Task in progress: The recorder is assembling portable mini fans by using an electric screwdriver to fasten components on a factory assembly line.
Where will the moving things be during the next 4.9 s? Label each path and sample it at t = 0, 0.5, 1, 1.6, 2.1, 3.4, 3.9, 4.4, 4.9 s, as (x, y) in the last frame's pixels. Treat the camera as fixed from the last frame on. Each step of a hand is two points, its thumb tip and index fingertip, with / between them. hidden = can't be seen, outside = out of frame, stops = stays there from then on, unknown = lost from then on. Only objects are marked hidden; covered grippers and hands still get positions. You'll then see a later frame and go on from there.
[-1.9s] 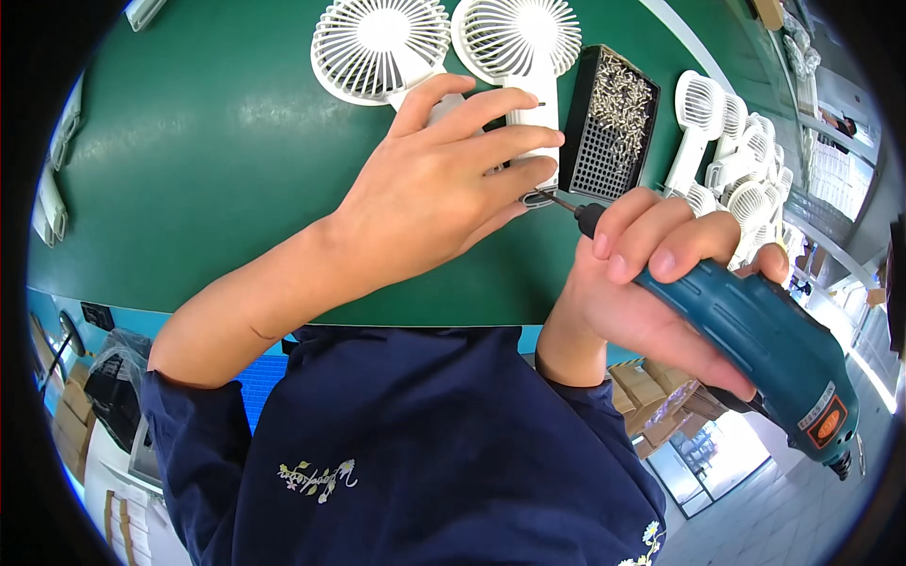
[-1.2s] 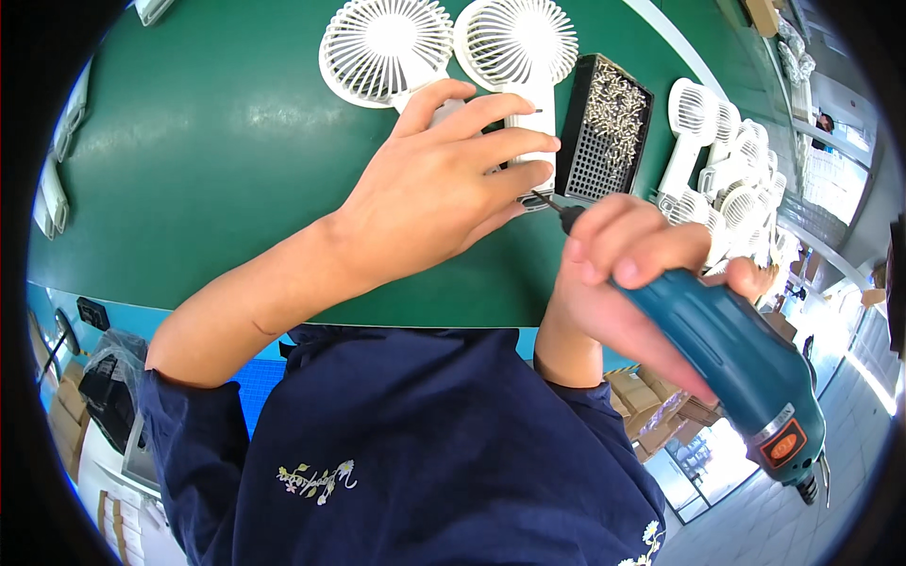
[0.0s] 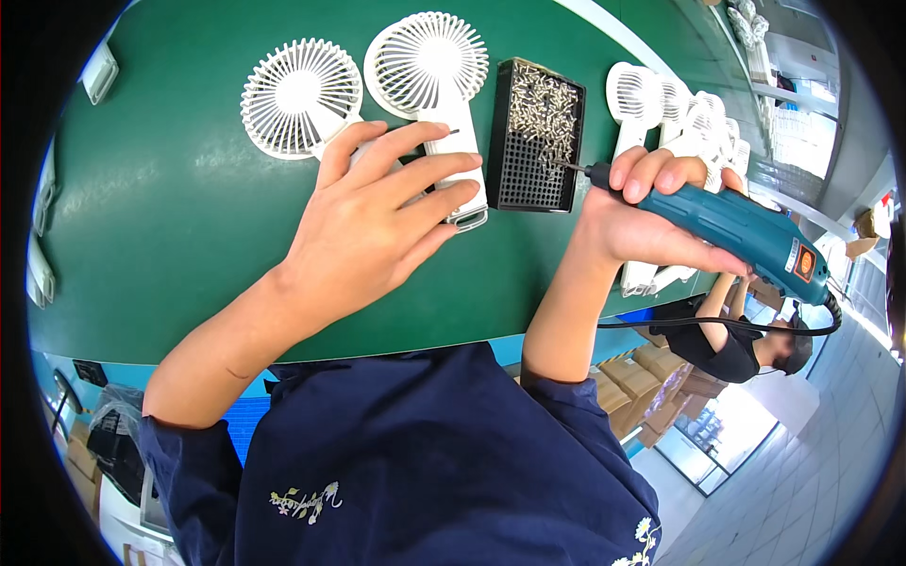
teal electric screwdriver: (722, 226) (716, 241) (712, 251) (719, 276) (711, 267) (695, 300) (685, 295) (687, 282) (556, 229)
white handheld mini fan: (323, 125) (323, 125) (323, 125) (323, 125) (323, 125) (323, 125) (323, 125) (317, 120) (325, 185)
small silver screw: (558, 161) (536, 185) (509, 216) (562, 213) (527, 233) (504, 204) hidden hidden hidden
right hand: (737, 298)/(735, 171) (745, 306)/(742, 185) (744, 304)/(754, 191) (736, 322)/(760, 235) (737, 312)/(757, 217) (707, 372)/(728, 223) (700, 365)/(700, 213) (709, 339)/(675, 219) (481, 272)/(506, 236)

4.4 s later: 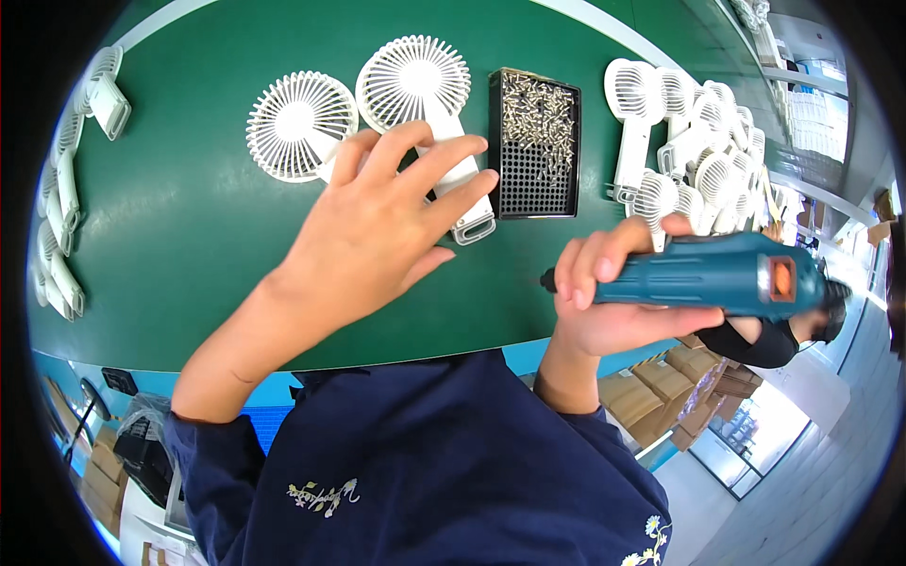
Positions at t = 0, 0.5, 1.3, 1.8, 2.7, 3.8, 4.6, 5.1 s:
teal electric screwdriver: (694, 279) (562, 233) (499, 274) (645, 308) (717, 268) (594, 276) (666, 286) (710, 345)
white handheld mini fan: (321, 146) (331, 204) (376, 257) (647, 276) (739, 237) (804, 285) stops
white handheld mini fan: (432, 119) (432, 119) (432, 119) (432, 119) (428, 121) (422, 228) (564, 221) (713, 288)
left hand: (430, 248)/(483, 180) (388, 275)/(423, 226) (396, 318)/(422, 269) (570, 316)/(616, 296) (389, 172)/(451, 145) (433, 258)/(447, 236) (442, 252)/(513, 190) (377, 130)/(398, 98)
right hand: (722, 338)/(677, 215) (489, 279)/(513, 243) (442, 317)/(474, 252) (593, 328)/(615, 300) (712, 252)/(707, 255) (520, 294)/(542, 252) (617, 294)/(634, 275) (705, 325)/(705, 328)

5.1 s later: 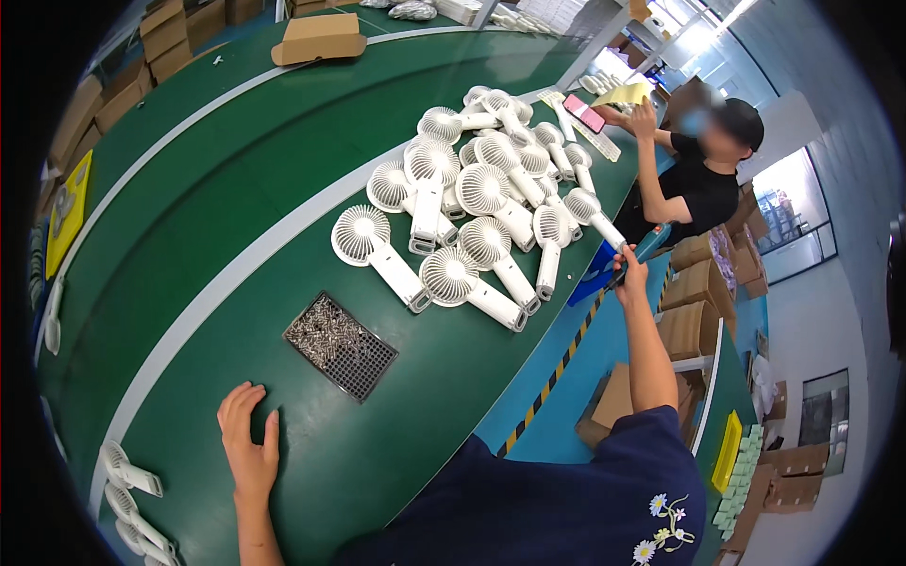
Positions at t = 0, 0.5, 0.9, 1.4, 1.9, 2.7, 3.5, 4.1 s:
teal electric screwdriver: (644, 249) (597, 279) (491, 339) (337, 399) (333, 386) (308, 383) (273, 348) (290, 367)
white handheld mini fan: (127, 470) (127, 470) (127, 470) (153, 476) (230, 436) (239, 431) (222, 397) (219, 407)
white handheld mini fan: (133, 515) (133, 515) (132, 521) (144, 496) (197, 444) (202, 447) (185, 415) (180, 420)
white handheld mini fan: hidden (148, 558) (148, 558) (148, 558) (148, 558) (140, 543) (156, 426) (156, 426)
white handheld mini fan: hidden outside outside outside outside outside outside (161, 509)
left hand: (269, 420)/(259, 399) (241, 442)/(213, 426) (144, 492)/(130, 516) (185, 478)/(164, 490) (239, 459)/(194, 468) (169, 545)/(154, 537) (184, 468)/(148, 487) (186, 510)/(173, 524)
right hand: (623, 245)/(626, 245) (631, 239)/(627, 240) (515, 343)/(457, 353) (360, 411)/(331, 422) (344, 378)/(324, 401) (313, 413)/(303, 407) (254, 367)/(253, 341) (278, 395)/(273, 375)

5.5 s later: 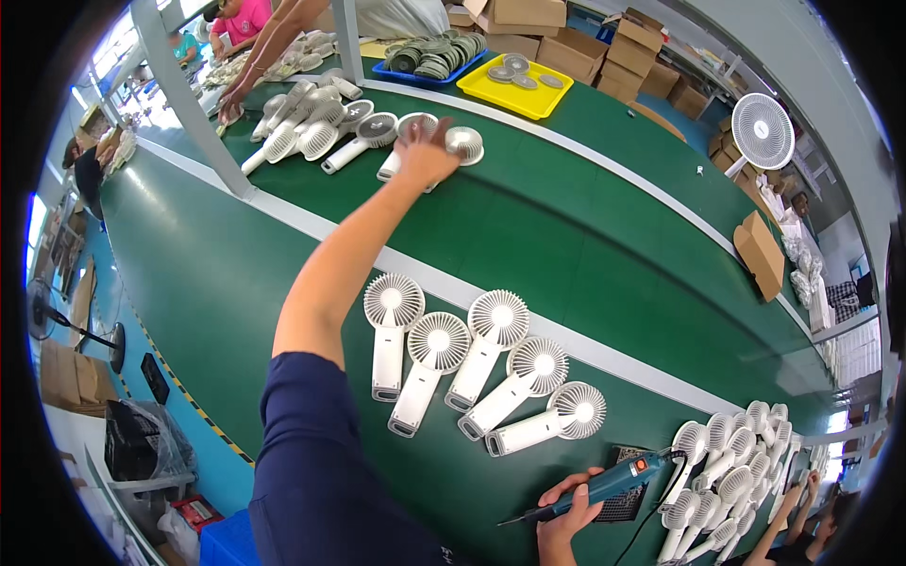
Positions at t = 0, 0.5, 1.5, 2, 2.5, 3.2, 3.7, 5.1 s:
white handheld mini fan: (456, 149) (461, 153) (344, 305) (364, 320) stops
white mini fan with grey grille: (411, 139) (421, 139) (300, 290) (316, 299) stops
white handheld mini fan: (311, 141) (311, 141) (311, 141) (311, 141) (337, 167) (322, 171) (269, 275) (296, 268)
white handheld mini fan: (272, 147) (272, 147) (272, 147) (272, 147) (319, 156) (296, 166) (263, 317) (252, 305)
white mini fan with grey grille: (364, 139) (364, 139) (364, 139) (364, 139) (364, 139) (364, 139) (364, 139) (481, 199)
white mini fan with grey grille: (351, 117) (351, 117) (351, 117) (351, 117) (351, 117) (351, 117) (351, 117) (449, 162)
left hand: (462, 159)/(450, 130) (446, 182)/(421, 160) (337, 355)/(316, 320) (286, 197)/(261, 160) (320, 188)/(319, 161) (314, 192)/(313, 168) (272, 299)/(255, 298) (474, 229)/(449, 194)

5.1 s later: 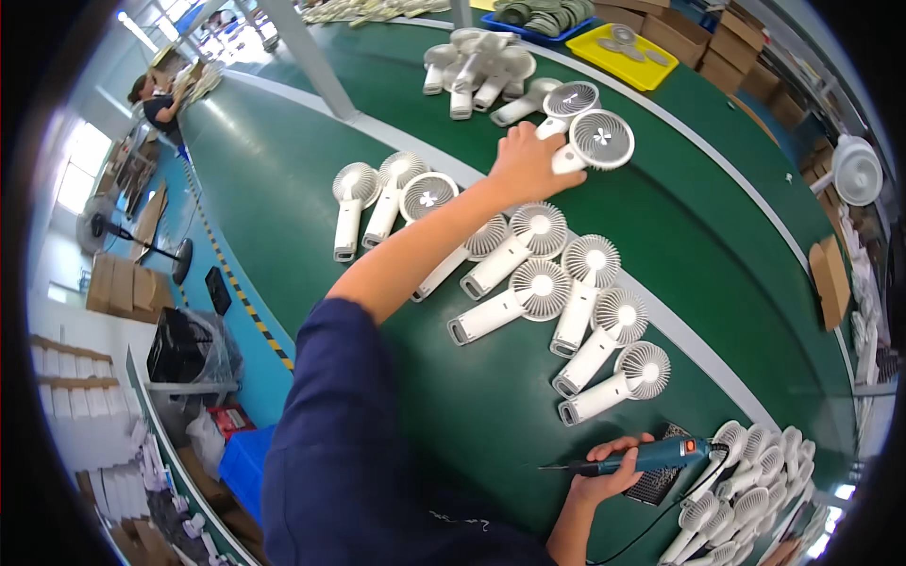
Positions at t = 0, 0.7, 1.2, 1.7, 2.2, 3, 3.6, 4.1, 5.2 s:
white mini fan with grey grille: (590, 146) (341, 141) (373, 149) (376, 140) (313, 178) (326, 185) stops
white mini fan with grey grille: (563, 108) (308, 138) (337, 151) (335, 147) (287, 182) (295, 184) stops
white handheld mini fan: (507, 74) (507, 74) (507, 74) (507, 74) (507, 74) (571, 93) (413, 168) (376, 267) (370, 282)
white handheld mini fan: (481, 57) (481, 57) (481, 57) (481, 57) (481, 57) (541, 76) (358, 124) (335, 244) (328, 278)
white handheld mini fan: hidden hidden hidden hidden hidden hidden (546, 125) (546, 125) (545, 102)
white handheld mini fan: (439, 65) (439, 65) (439, 65) (439, 65) (439, 65) (439, 65) (439, 65) (439, 65) (516, 90)
left hand: (573, 178)/(552, 143) (352, 165)/(325, 149) (377, 170)/(346, 153) (375, 165)/(346, 149) (309, 210)/(297, 195) (569, 130)/(542, 95) (384, 195)/(352, 178) (375, 286)/(342, 253) (553, 123)/(522, 110)

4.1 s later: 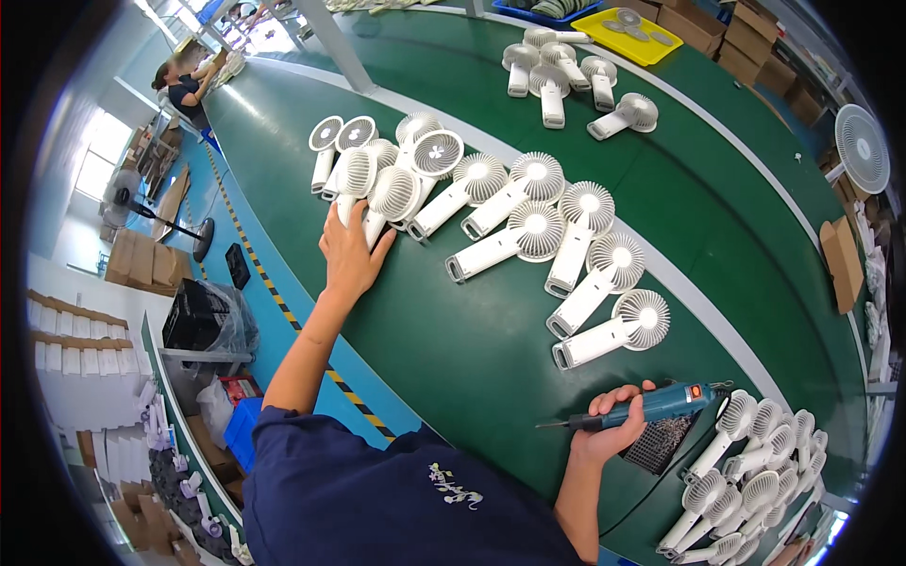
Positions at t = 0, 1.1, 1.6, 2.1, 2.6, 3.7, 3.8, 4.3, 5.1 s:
white handheld mini fan: (388, 202) (382, 220) stops
white handheld mini fan: (353, 183) (345, 221) stops
white handheld mini fan: (551, 91) (557, 77) (533, 71) (314, 202) (330, 181) (325, 186) stops
white handheld mini fan: (520, 67) (525, 65) (489, 48) (293, 192) (302, 178) (300, 185) stops
white handheld mini fan: (600, 79) (600, 79) (600, 79) (600, 79) (600, 79) (600, 79) (600, 79) (727, 138) (500, 206)
white handheld mini fan: (565, 62) (565, 62) (565, 62) (565, 62) (565, 62) (645, 92) (643, 93) (662, 117) (456, 177)
left hand: (389, 233)/(360, 202) (564, 96)/(536, 85) (523, 117)/(497, 93) (321, 232)/(305, 218) (340, 202)/(312, 184) (661, 129)/(646, 103) (663, 124)/(650, 101) (699, 160)/(672, 133) (467, 260)/(453, 212)
right hand: (641, 397)/(648, 378) (623, 396)/(637, 382) (641, 395)/(652, 379) (644, 391)/(654, 374) (648, 391)/(656, 374) (623, 391)/(637, 379) (617, 389)/(632, 377) unknown

